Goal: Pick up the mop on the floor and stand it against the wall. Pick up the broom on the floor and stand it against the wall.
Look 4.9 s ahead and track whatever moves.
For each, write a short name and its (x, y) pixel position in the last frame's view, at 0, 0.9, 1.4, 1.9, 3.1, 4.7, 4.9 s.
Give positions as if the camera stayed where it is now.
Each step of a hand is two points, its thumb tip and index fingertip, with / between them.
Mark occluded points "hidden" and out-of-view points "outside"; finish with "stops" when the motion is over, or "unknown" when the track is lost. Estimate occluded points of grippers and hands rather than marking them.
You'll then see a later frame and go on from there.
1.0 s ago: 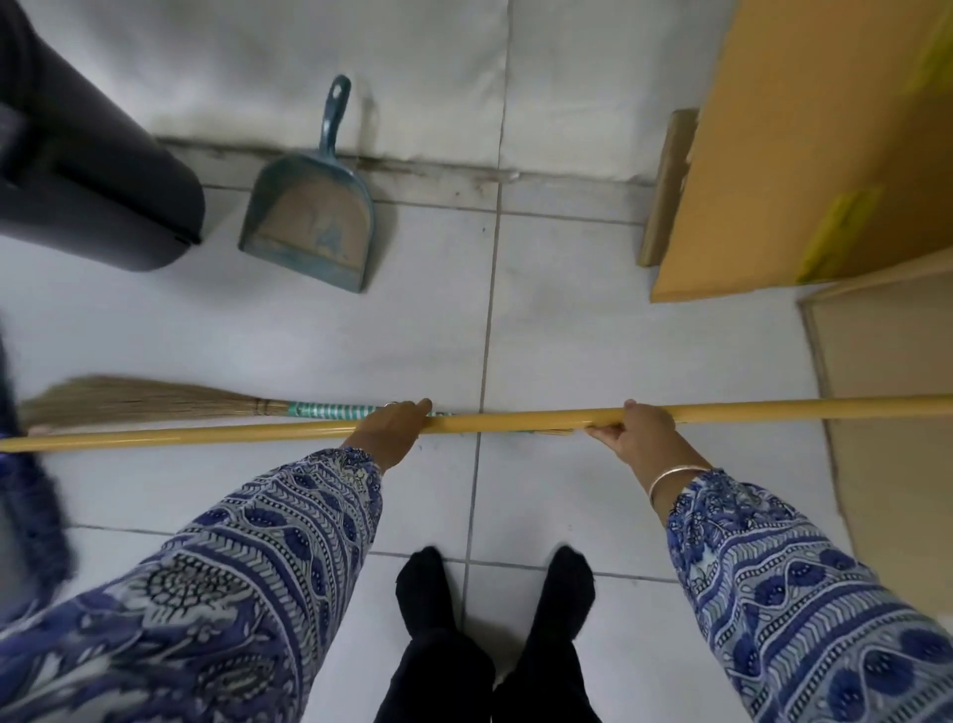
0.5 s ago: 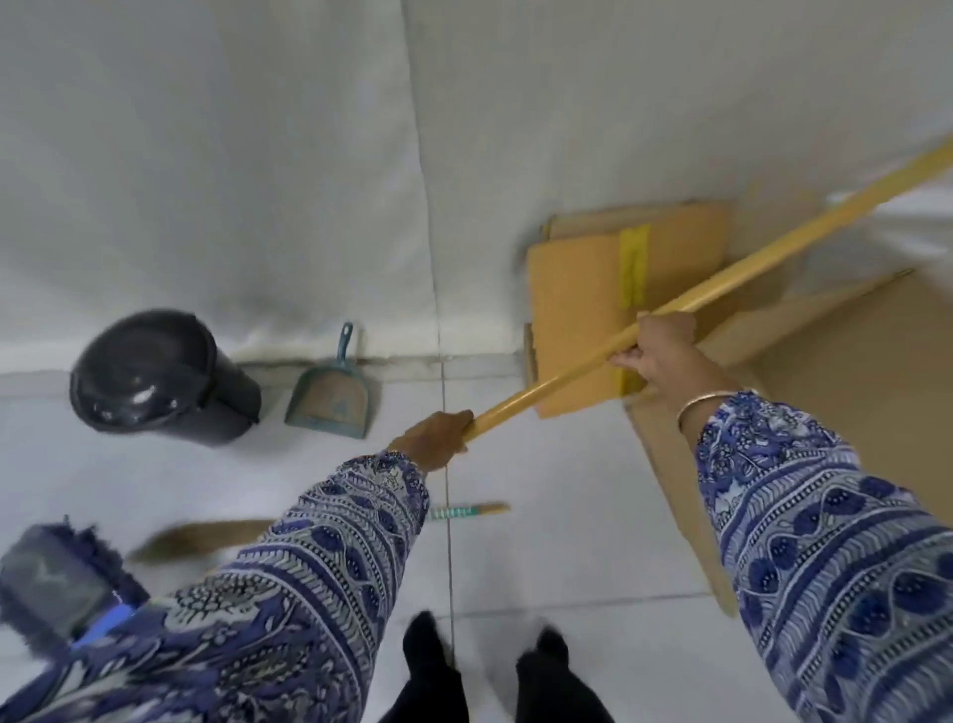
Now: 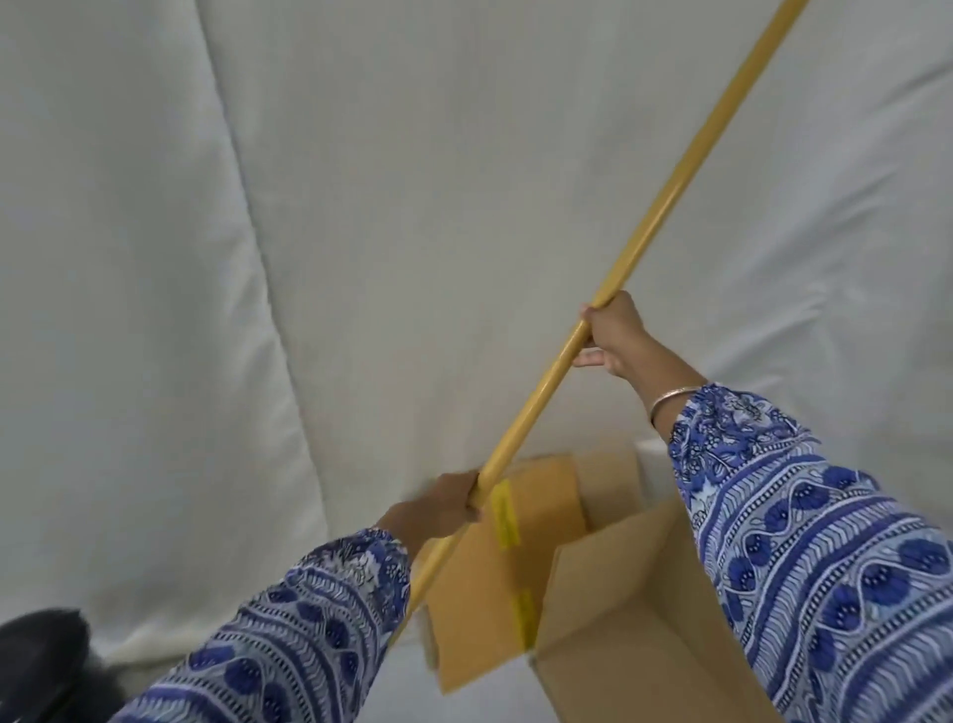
blue flat mop with yellow handle: (518, 429) (679, 355) (662, 362) (631, 363) outside stops
left hand: (483, 512)/(479, 496) (677, 410)/(666, 403) (656, 411)/(648, 407) (629, 409)/(622, 411) (541, 418)/(522, 433) unknown
right hand: (581, 310)/(590, 307) (685, 252)/(688, 246) (665, 282)/(670, 275) (630, 291)/(627, 282) (601, 277)/(615, 249) unknown

